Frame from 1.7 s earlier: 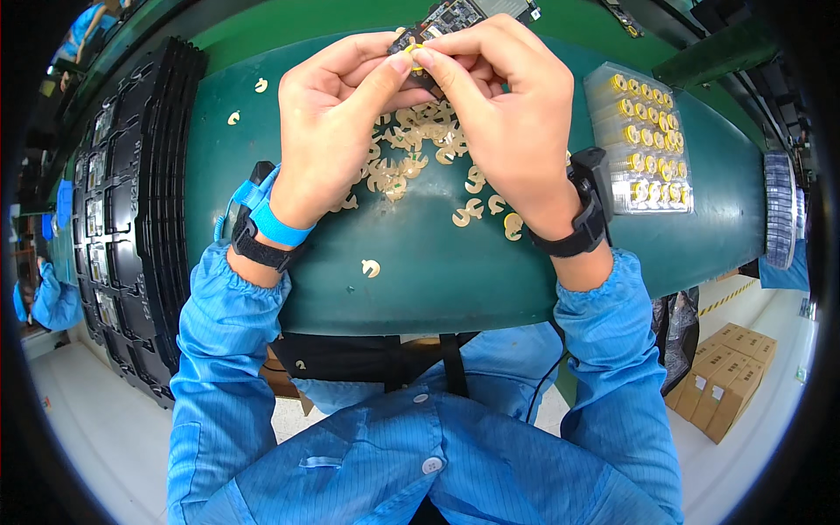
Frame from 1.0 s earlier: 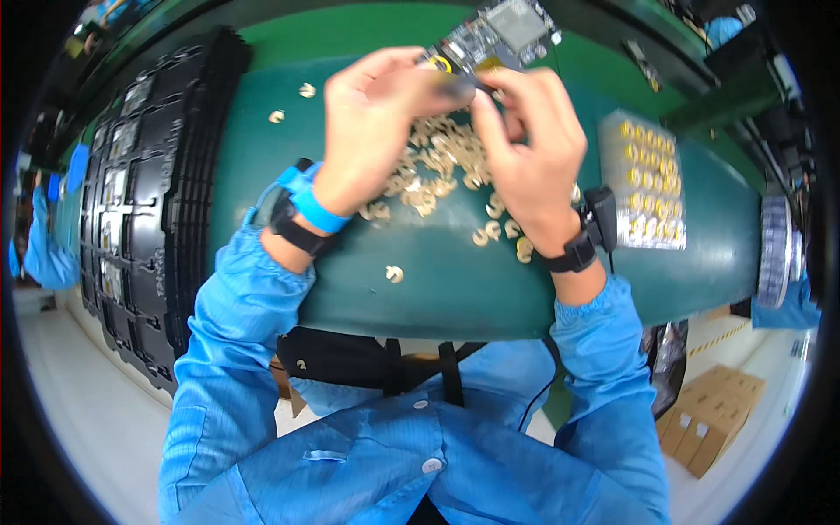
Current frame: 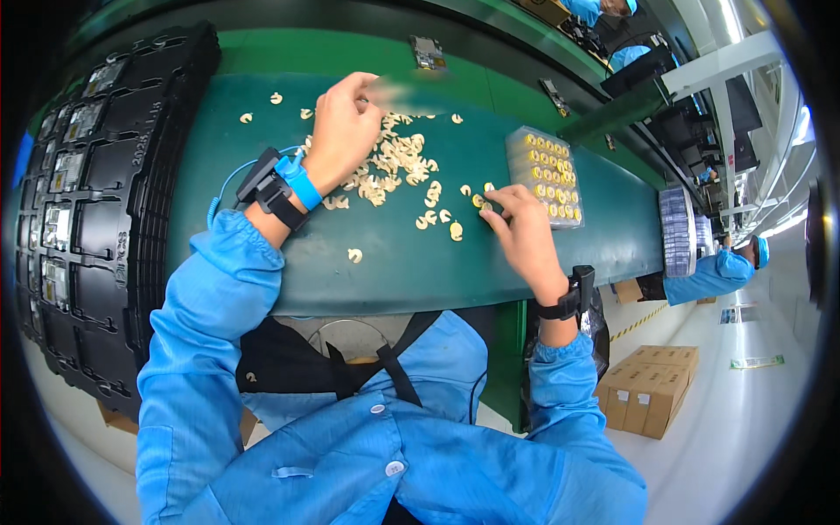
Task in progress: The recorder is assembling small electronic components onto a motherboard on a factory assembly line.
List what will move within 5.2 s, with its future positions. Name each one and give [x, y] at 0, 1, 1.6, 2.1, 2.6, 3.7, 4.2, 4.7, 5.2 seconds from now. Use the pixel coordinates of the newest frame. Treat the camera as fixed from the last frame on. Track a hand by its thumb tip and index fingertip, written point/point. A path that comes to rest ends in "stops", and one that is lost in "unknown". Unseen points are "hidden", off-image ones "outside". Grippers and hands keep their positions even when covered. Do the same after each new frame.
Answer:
black circuit board: hidden hidden [270, 24] [270, 24] [270, 24] [270, 24] [253, 36] [428, 33] [448, 92]
yellow-rimmed coin cell battery: [480, 202] [410, 105] [397, 94] [397, 97] [381, 87] [397, 102] [386, 91] [485, 67] [515, 77]
left hand: [375, 97]/[378, 81] [410, 104]/[410, 106] [399, 89]/[401, 101] [398, 94]/[400, 93] [383, 84]/[390, 88] [396, 102]/[395, 101] [257, 50]/[243, 49] [419, 70]/[396, 13] [433, 136]/[432, 126]
right hand: [486, 215]/[490, 201] [418, 93]/[419, 99] [413, 104]/[409, 102] [408, 107]/[407, 108] [421, 105]/[421, 107] [410, 102]/[409, 104] [387, 112]/[401, 97] [455, 88]/[479, 74] [480, 89]/[506, 78]

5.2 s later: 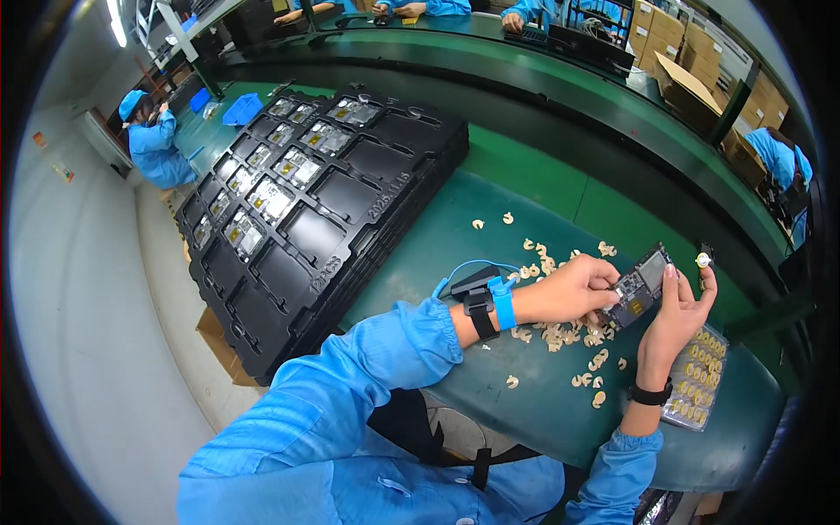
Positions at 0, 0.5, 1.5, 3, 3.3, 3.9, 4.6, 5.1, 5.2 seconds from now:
black circuit board: [638, 285] [631, 242] [646, 254] [651, 249] [648, 247] [634, 235] [650, 226] stops
yellow-rimmed coin cell battery: [703, 260] [611, 268] [607, 271] [611, 266] [610, 264] [604, 255] [640, 235] stops
left hand: [618, 303]/[622, 293] [601, 240]/[612, 242] [612, 249]/[613, 263] [610, 266]/[622, 254] [609, 260]/[619, 251] [606, 254]/[616, 246] [575, 237]/[582, 222] [580, 244]/[591, 241] [576, 243]/[586, 242]
right hand: [671, 270]/[696, 260] [617, 276]/[616, 271] [613, 276]/[612, 271] [617, 273]/[621, 268] [615, 277]/[620, 255] [634, 266]/[640, 268] [668, 235]/[670, 229] [590, 333]/[596, 313] [613, 337]/[618, 323]

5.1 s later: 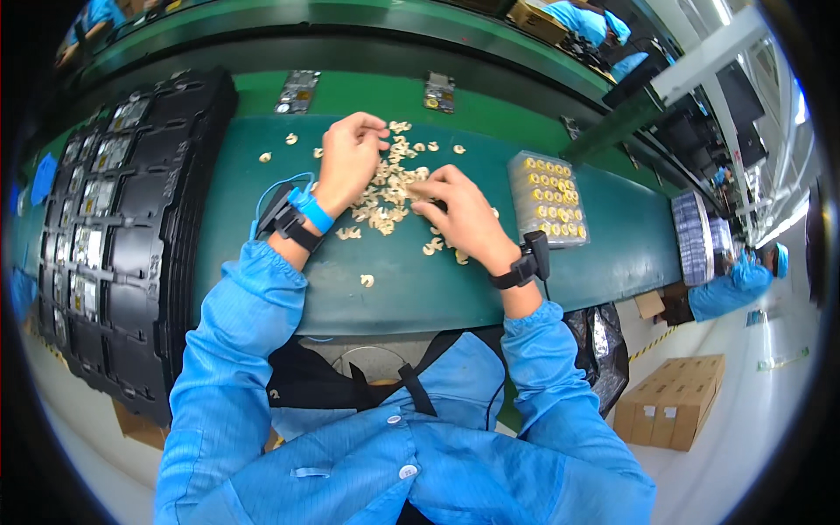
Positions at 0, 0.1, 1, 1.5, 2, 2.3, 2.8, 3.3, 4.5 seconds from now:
yellow-rimmed coin cell battery: hidden hidden hidden [468, 188] [400, 120] [402, 127] [403, 129] [406, 128] [445, 88]
left hand: [371, 133]/[383, 126] [367, 135]/[378, 130] [381, 137]/[390, 134] [422, 158]/[430, 156] [396, 118]/[398, 120] [398, 124]/[398, 125] [401, 129]/[409, 129] [399, 129]/[401, 124] [373, 108]/[348, 108]
right hand: [420, 206]/[416, 187] [444, 199]/[441, 185] [492, 240]/[491, 221] [479, 189]/[482, 169] [412, 125]/[408, 114] [414, 131]/[409, 128] [408, 138]/[408, 138] [410, 141]/[413, 137] [432, 121]/[449, 95]

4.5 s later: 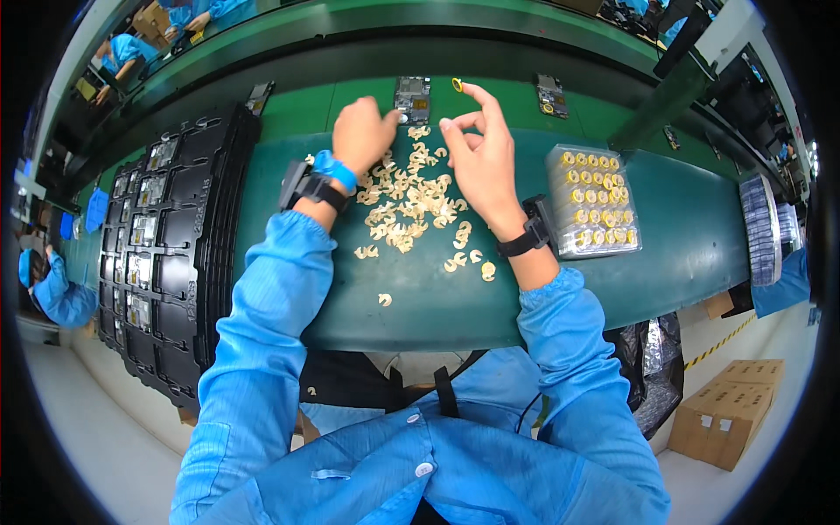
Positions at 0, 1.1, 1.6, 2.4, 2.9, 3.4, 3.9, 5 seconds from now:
black circuit board: [412, 100] [434, 115] [427, 120] [420, 139] [414, 136] [408, 137] [412, 131] [449, 86]
yellow-rimmed coin cell battery: [457, 85] [501, 75] [412, 138] [411, 141] [412, 139] [408, 135] [403, 137] [442, 100]
left hand: [397, 114]/[373, 117] [391, 135]/[404, 126] [393, 138]/[403, 128] [393, 142]/[401, 127] [397, 143]/[399, 125] [389, 139]/[390, 121] [387, 138]/[390, 122] [381, 136]/[378, 118]
right hand: [448, 125]/[464, 93] [445, 131]/[505, 84] [422, 138]/[420, 138] [418, 145]/[423, 147] [417, 144]/[425, 141] [419, 141]/[418, 135] [415, 151]/[406, 138] [463, 90]/[471, 97]

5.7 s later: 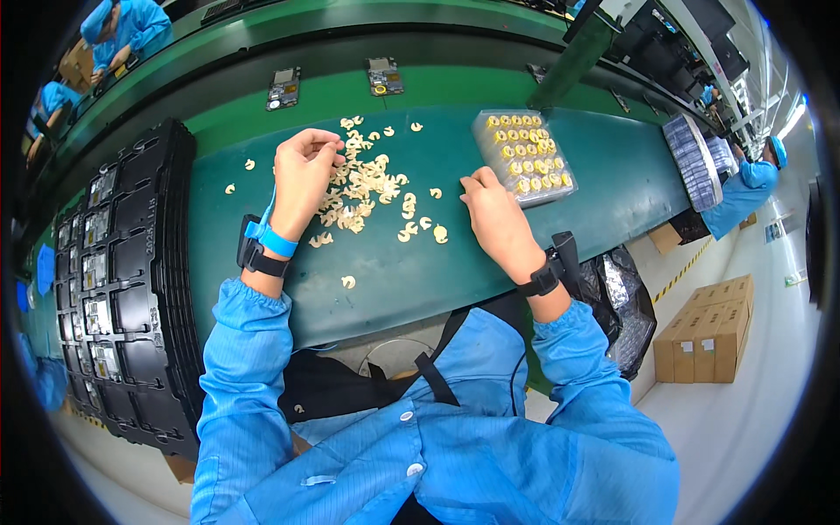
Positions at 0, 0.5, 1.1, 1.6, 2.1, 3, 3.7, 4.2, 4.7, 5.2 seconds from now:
yellow-rimmed coin cell battery: hidden hidden [409, 183] [354, 137] [360, 142] [354, 137] [362, 141] [350, 133] [357, 141] [358, 145]
left hand: [333, 142]/[338, 138] [366, 156]/[376, 150] [361, 156]/[368, 153] [344, 128]/[359, 142] [355, 141]/[361, 148] [351, 138]/[356, 145] [361, 144]/[362, 139] [345, 136]/[354, 136] [351, 140]/[358, 146] [352, 146]/[358, 156]
right hand: [470, 197]/[471, 189] [424, 153]/[413, 137] [416, 188]/[414, 177] [367, 145]/[362, 133] [370, 144]/[368, 139] [372, 141]/[368, 137] [373, 151]/[373, 148] [382, 151]/[384, 149] [364, 154]/[369, 140] [369, 156]/[374, 147]

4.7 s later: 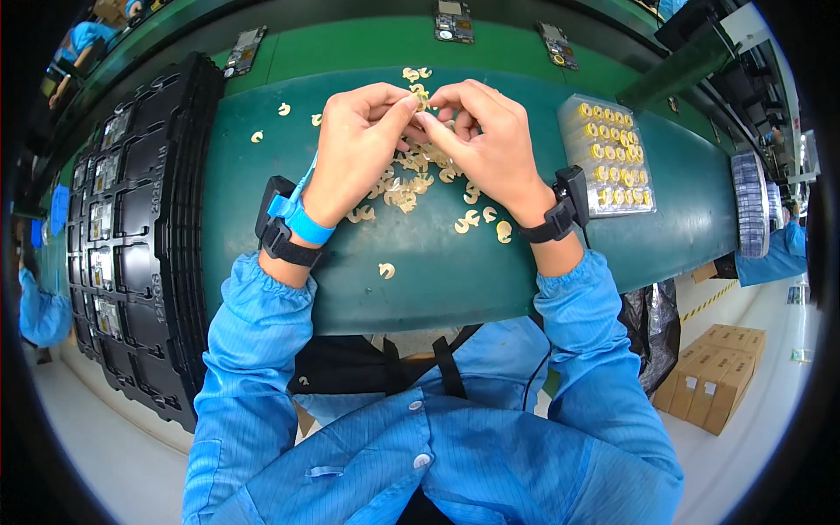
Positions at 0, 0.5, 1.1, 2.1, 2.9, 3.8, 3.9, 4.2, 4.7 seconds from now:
black circuit board: [454, 21] [454, 21] [454, 21] [454, 21] [402, 27] [424, 60] [422, 62] [415, 67] [413, 69]
yellow-rimmed coin cell battery: [421, 101] [422, 106] [426, 99] [464, 62] [470, 11] [406, 88] stops
left hand: [414, 99]/[422, 106] [415, 107]/[419, 118] [416, 101]/[414, 106] [420, 110]/[414, 89] [405, 84]/[415, 85] [393, 78]/[411, 73] [393, 81]/[411, 73] [397, 78]/[413, 71] [400, 81]/[412, 68]
right hand: [429, 119]/[437, 102] [435, 122]/[443, 112] [434, 116]/[442, 116] [471, 64]/[470, 71] [427, 50]/[473, 18] [417, 87]/[421, 87] stops

